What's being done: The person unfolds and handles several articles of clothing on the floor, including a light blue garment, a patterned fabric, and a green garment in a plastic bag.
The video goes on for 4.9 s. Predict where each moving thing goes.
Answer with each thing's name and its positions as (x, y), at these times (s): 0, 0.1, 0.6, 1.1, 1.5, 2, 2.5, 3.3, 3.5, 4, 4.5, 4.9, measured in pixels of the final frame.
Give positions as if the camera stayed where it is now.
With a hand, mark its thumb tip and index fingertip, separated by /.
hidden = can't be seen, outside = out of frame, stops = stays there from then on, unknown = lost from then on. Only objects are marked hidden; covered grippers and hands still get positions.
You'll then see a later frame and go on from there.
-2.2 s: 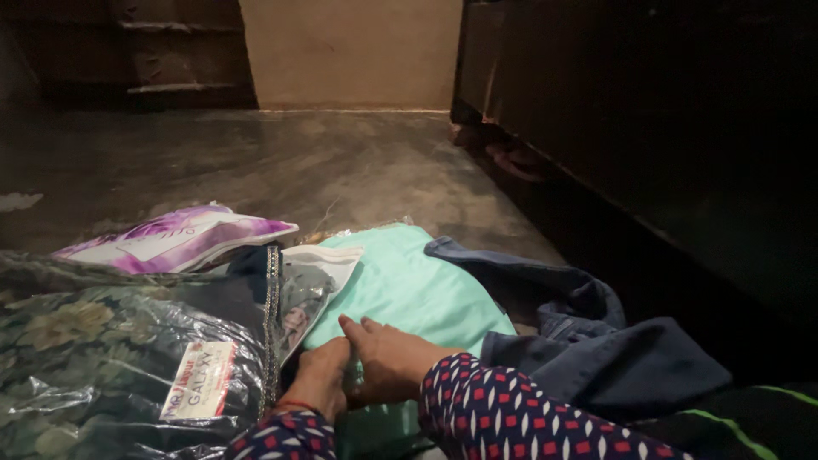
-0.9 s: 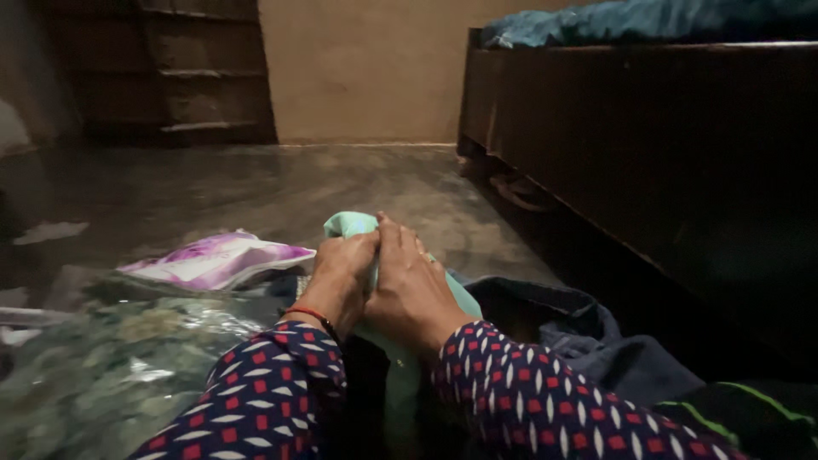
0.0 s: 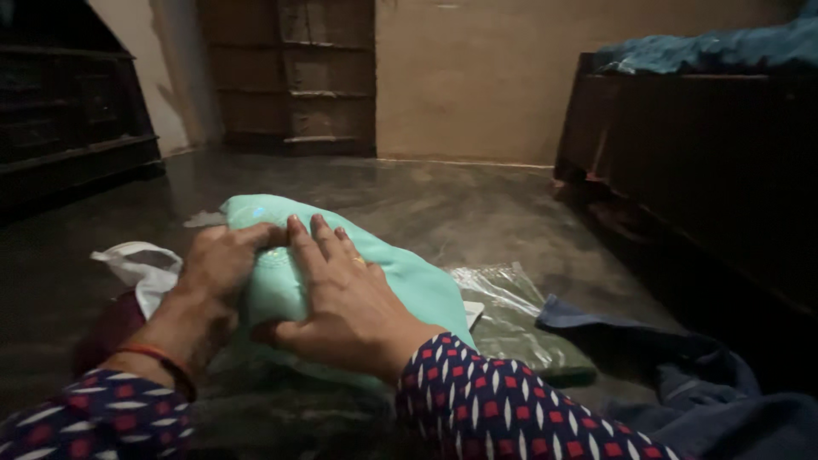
mint green garment: (351, 287) (331, 294) (320, 335) (323, 332) (356, 312) (345, 301) (199, 333) (147, 350) (151, 350) (157, 351) (168, 349) (190, 348)
left hand: (280, 228)/(286, 235) (255, 237)/(261, 244) (229, 318)/(231, 329) (221, 250)/(227, 264) (328, 224)/(327, 211) (295, 194)/(285, 193) (74, 294)/(81, 283) (306, 348)/(310, 305) (305, 347)/(308, 305) (278, 333)/(274, 291) (118, 304)/(64, 281) (74, 316)/outside
right hand: (268, 337)/(300, 218) (246, 349)/(283, 230) (258, 418)/(263, 316) (268, 419)/(273, 313) (302, 393)/(336, 294) (281, 388)/(312, 286) (242, 414)/(266, 358) (322, 350)/(347, 312) (320, 352)/(356, 328) (318, 343)/(330, 337) (306, 362)/(329, 297) (208, 398)/(215, 330)

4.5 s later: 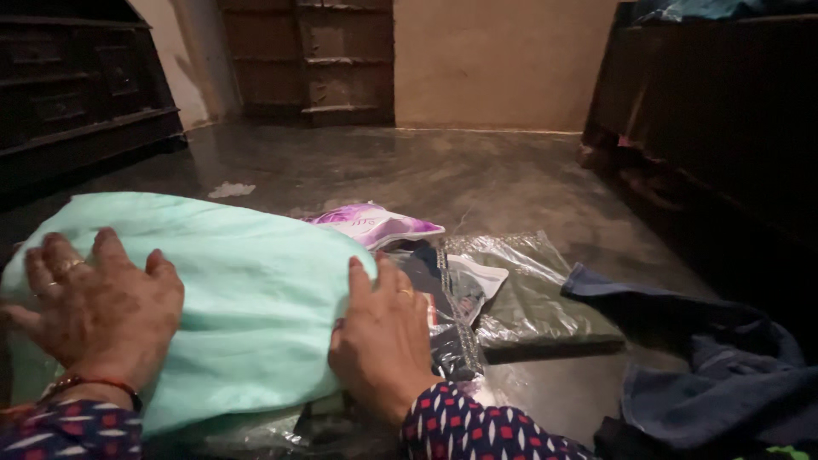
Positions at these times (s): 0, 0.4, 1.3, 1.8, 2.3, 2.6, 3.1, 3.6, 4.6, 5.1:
mint green garment: (204, 307) (225, 306) (243, 308) (270, 312) (271, 322) (279, 316) (275, 281) (234, 280) (256, 318) (254, 315)
brown and yellow patterned fabric: (11, 261) (11, 261) (11, 261) (11, 261) (11, 261) (11, 261) (7, 323) (1, 326) outside outside
left hand: (154, 264)/(102, 242) (114, 276)/(22, 272) (182, 266)/(120, 257) (286, 310)/(266, 275) (194, 268)/(193, 257) (193, 268)/(188, 266) (176, 251)/(165, 248) (133, 222)/(115, 218) (282, 274)/(278, 244) (233, 265)/(205, 228)
right hand: (339, 321)/(360, 256) (245, 354)/(248, 288) (243, 299)/(269, 257) (250, 260)/(288, 225) (266, 238)/(276, 235) (185, 217)/(201, 192) (89, 368)/(107, 306) (252, 350)/(211, 325) (281, 320)/(292, 269) (331, 290)/(348, 251)

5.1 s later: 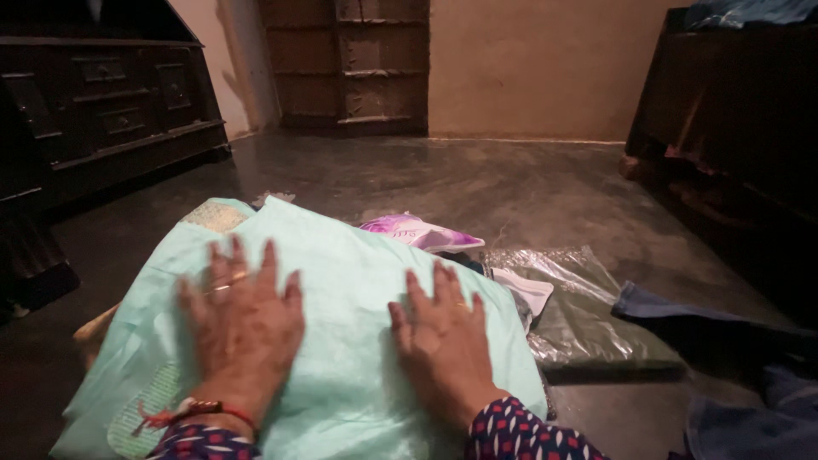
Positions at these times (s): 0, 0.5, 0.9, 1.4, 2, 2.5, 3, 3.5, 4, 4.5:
mint green garment: (317, 332) (310, 340) (313, 345) (306, 343) stops
left hand: (298, 282)/(272, 246) (346, 316)/(344, 271) (310, 295)/(285, 251) (372, 334)/(376, 291) (347, 317)/(342, 269) (383, 334)/(387, 292) (358, 316)/(366, 264) (350, 317)/(343, 274) (349, 309)/(344, 261) (340, 320)/(347, 291)
right hand: (391, 312)/(407, 273) (371, 350)/(373, 297) (405, 324)/(419, 279) (381, 357)/(379, 299) (398, 336)/(415, 283) (386, 357)/(398, 303) (401, 338)/(410, 279) (410, 344)/(429, 304) (369, 358)/(388, 284) (366, 375)/(367, 347)

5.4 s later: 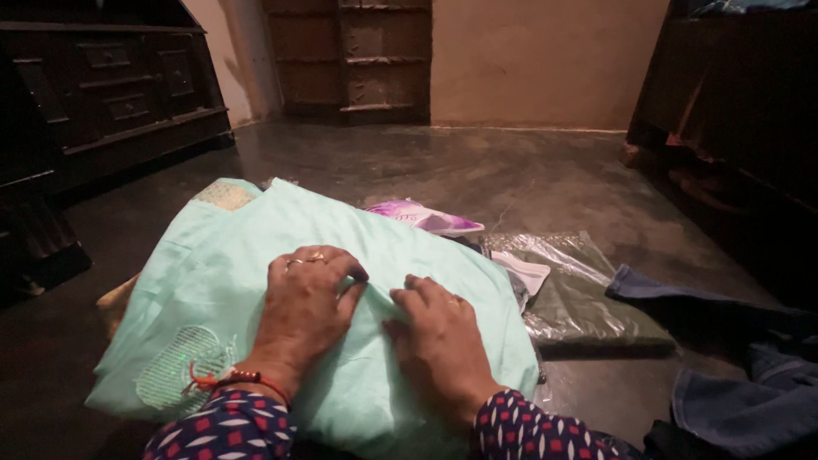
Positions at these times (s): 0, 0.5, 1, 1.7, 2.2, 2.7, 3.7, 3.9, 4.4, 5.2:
mint green garment: (320, 317) (322, 319) (324, 315) (322, 315) (320, 315) (318, 315) (317, 314) (318, 314) (318, 312) (341, 315)
left hand: (362, 290)/(361, 280) (357, 295)/(353, 287) (364, 292)/(358, 263) (400, 318)/(397, 269) (354, 281)/(334, 242) (400, 328)/(403, 279) (399, 329)/(401, 278) (402, 328)/(403, 279) (296, 276)/(278, 240) (236, 275)/(187, 299)
right hand: (391, 326)/(396, 295) (381, 334)/(376, 290) (409, 319)/(413, 280) (410, 323)/(407, 279) (423, 300)/(449, 263) (410, 327)/(404, 275) (412, 336)/(412, 283) (415, 330)/(418, 285) (355, 370)/(351, 313) (358, 347)/(365, 279)

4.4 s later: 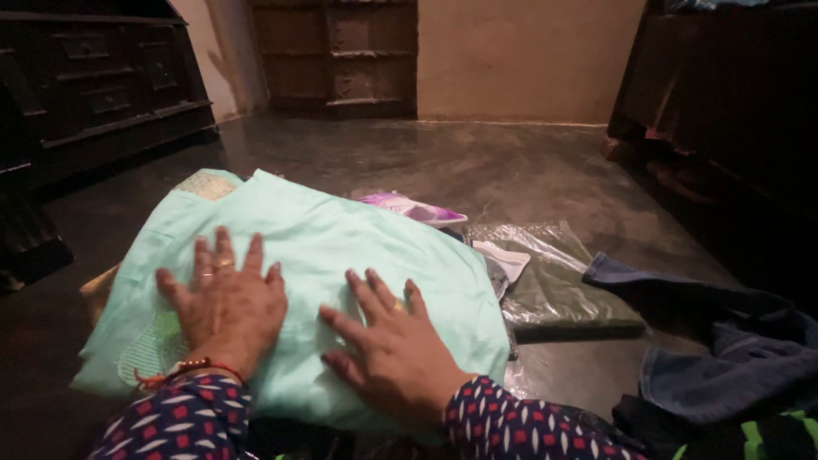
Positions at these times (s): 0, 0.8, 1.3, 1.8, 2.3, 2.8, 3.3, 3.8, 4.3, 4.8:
mint green garment: (300, 302) (323, 305) (369, 312) (381, 320) (384, 323) (400, 326) (402, 326) (403, 330) (397, 326) (402, 321)
left hand: (278, 267)/(260, 232) (217, 267)/(168, 293) (315, 276)/(294, 245) (334, 301)/(337, 279) (317, 252)/(310, 211) (368, 307)/(384, 271) (364, 294)/(369, 264) (370, 306)/(362, 256) (323, 264)/(304, 226) (340, 289)/(348, 216)
right hand: (337, 356)/(332, 302) (339, 333)/(346, 267) (328, 275)/(343, 235) (352, 281)/(350, 248) (367, 291)/(370, 292) (390, 277)/(393, 250) (390, 296)/(396, 263) (341, 308)/(352, 253) (404, 281)/(415, 258) (358, 318)/(356, 271)

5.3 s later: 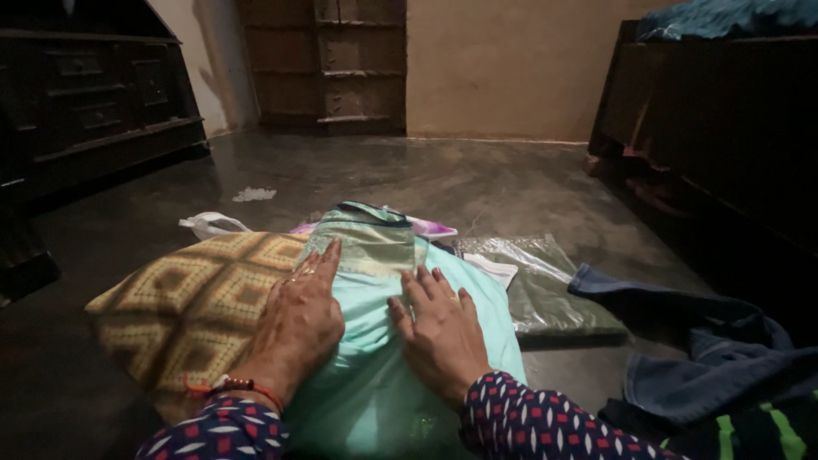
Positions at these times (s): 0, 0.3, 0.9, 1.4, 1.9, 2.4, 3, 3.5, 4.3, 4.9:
mint green garment: (396, 337) (396, 334) (401, 336) (388, 342) (395, 356) (395, 361) (391, 355) stops
left hand: (327, 295)/(332, 234) (324, 294)/(331, 232) (343, 277)/(346, 228) (346, 286)/(339, 250) (348, 260)/(348, 216) (358, 277)/(348, 244) (353, 277)/(342, 231) (343, 285)/(332, 251) (366, 296)/(367, 261) (319, 268)/(309, 236)
right hand: (395, 306)/(407, 273) (364, 308)/(372, 262) (360, 334)/(356, 291) (391, 284)/(401, 248) (355, 293)/(353, 244) (363, 310)/(377, 269) (369, 302)/(368, 253) (375, 309)/(386, 275) (373, 310)/(370, 268) (378, 318)/(380, 273)

